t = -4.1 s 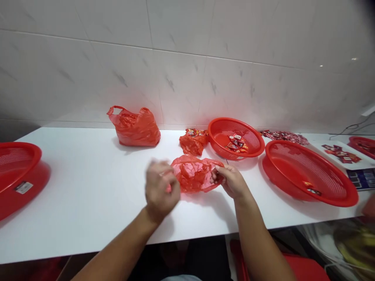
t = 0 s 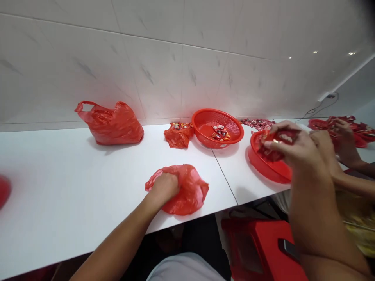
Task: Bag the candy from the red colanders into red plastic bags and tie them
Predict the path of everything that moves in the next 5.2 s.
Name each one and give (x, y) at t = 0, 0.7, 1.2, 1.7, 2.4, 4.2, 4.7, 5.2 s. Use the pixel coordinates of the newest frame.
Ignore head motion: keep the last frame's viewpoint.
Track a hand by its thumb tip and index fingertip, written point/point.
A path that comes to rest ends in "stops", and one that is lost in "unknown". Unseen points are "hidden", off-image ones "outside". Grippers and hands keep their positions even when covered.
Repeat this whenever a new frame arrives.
red plastic bag: hidden (185, 181) (178, 178) (165, 182) (169, 190) outside hidden hidden
red plastic bag: (178, 137) (178, 137) (178, 137) (178, 137) (178, 137) (178, 137) (178, 137) (159, 150)
handful of wrapped candies: (275, 145) (178, 180) (179, 175) hidden hidden hidden hidden hidden
right hand: (265, 144)/(270, 137) (175, 177)/(182, 176) (203, 158)/(210, 151) (166, 167)/(167, 152) (163, 148)/(155, 161) outside (162, 166)/(161, 155) (164, 169)/(166, 165)

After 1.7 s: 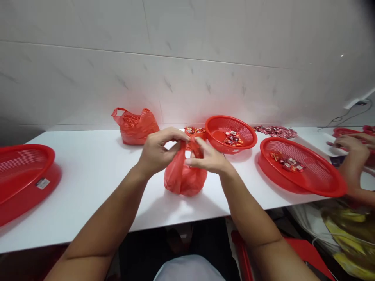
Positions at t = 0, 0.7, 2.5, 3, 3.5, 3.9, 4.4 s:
red plastic bag: (185, 172) (187, 180) (70, 254) hidden hidden hidden hidden
red plastic bag: (191, 141) (191, 141) (191, 141) (191, 141) (175, 149) (182, 154) (177, 153)
left hand: (182, 144)/(190, 144) (179, 162)/(177, 161) unknown
right hand: (186, 160)/(187, 148) (184, 144)/(176, 155) (101, 260)/(93, 245) (179, 163)/(178, 153) (179, 167)/(181, 163) (198, 150)/(198, 157) (196, 151)/(197, 150)

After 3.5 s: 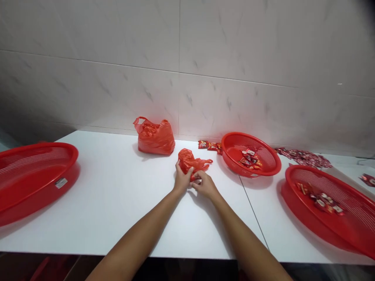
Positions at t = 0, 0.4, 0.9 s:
red plastic bag: (190, 164) (197, 169) (193, 169)
left hand: (193, 171)/(184, 162) (187, 169)/(186, 166) (182, 163)/(182, 165)
right hand: (193, 184)/(195, 180) (214, 169)/(213, 175) (213, 169)/(213, 168)

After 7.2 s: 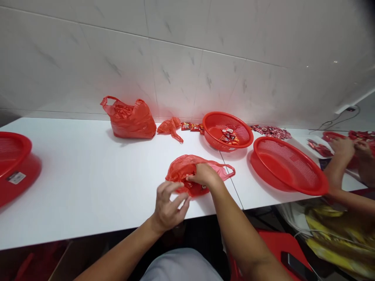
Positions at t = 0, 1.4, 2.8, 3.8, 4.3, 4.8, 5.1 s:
red plastic bag: (192, 173) (190, 180) (172, 192) (169, 193) hidden hidden hidden
left hand: (185, 194)/(186, 190) (170, 151)/(172, 152) (184, 164)/(183, 173) (158, 201)/(165, 190) unknown
right hand: (187, 177)/(193, 173) (213, 156)/(205, 140) (188, 168)/(182, 159) (177, 195)/(179, 176) (179, 191)/(177, 183) (174, 171)/(175, 160) (181, 145)/(180, 143)

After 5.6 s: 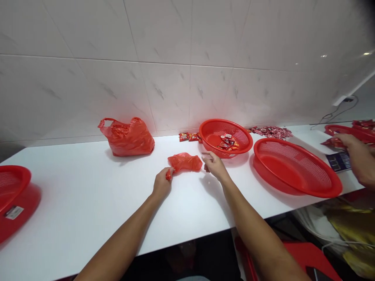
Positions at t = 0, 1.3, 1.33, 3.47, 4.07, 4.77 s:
red plastic bag: (185, 163) (172, 178) (173, 179) (194, 185) (188, 189) (187, 181)
left hand: (173, 171)/(175, 173) (141, 167)/(133, 160) (144, 168)/(135, 162) (193, 191)/(192, 183) (175, 198)/(180, 181) (169, 180)/(166, 170)
right hand: (200, 159)/(200, 156) (197, 168)/(197, 181) (198, 166)/(197, 178) (196, 189)/(199, 174) (210, 185)/(206, 171) (227, 156)/(226, 155)

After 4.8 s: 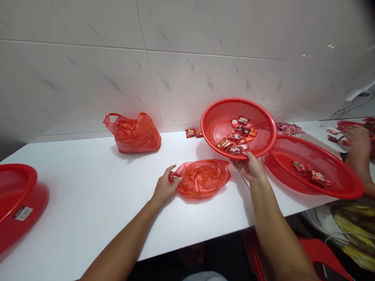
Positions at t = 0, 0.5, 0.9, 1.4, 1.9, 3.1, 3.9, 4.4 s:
red plastic bag: (201, 179) (197, 186) (193, 182) (192, 182) (191, 181) (199, 181) (202, 202) (184, 205)
small round red colander: (238, 130) (210, 132) (204, 135) (206, 130) (244, 127) (251, 137) stops
pile of wrapped candies: (237, 137) (213, 149) (207, 157) (189, 177) (189, 176) hidden hidden hidden
left hand: (181, 177)/(176, 166) (177, 174)/(175, 168) (170, 172)/(171, 164) (169, 171)/(170, 163) (165, 168)/(168, 163) (199, 163)/(200, 159) (200, 191)/(201, 170) (164, 180)/(165, 189)
right hand: (241, 152)/(239, 152) (220, 162)/(222, 164) (217, 166)/(217, 167) (225, 161)/(225, 157) (241, 141)/(238, 142) (187, 176)/(185, 162) (200, 188)/(196, 187) (199, 187)/(197, 189)

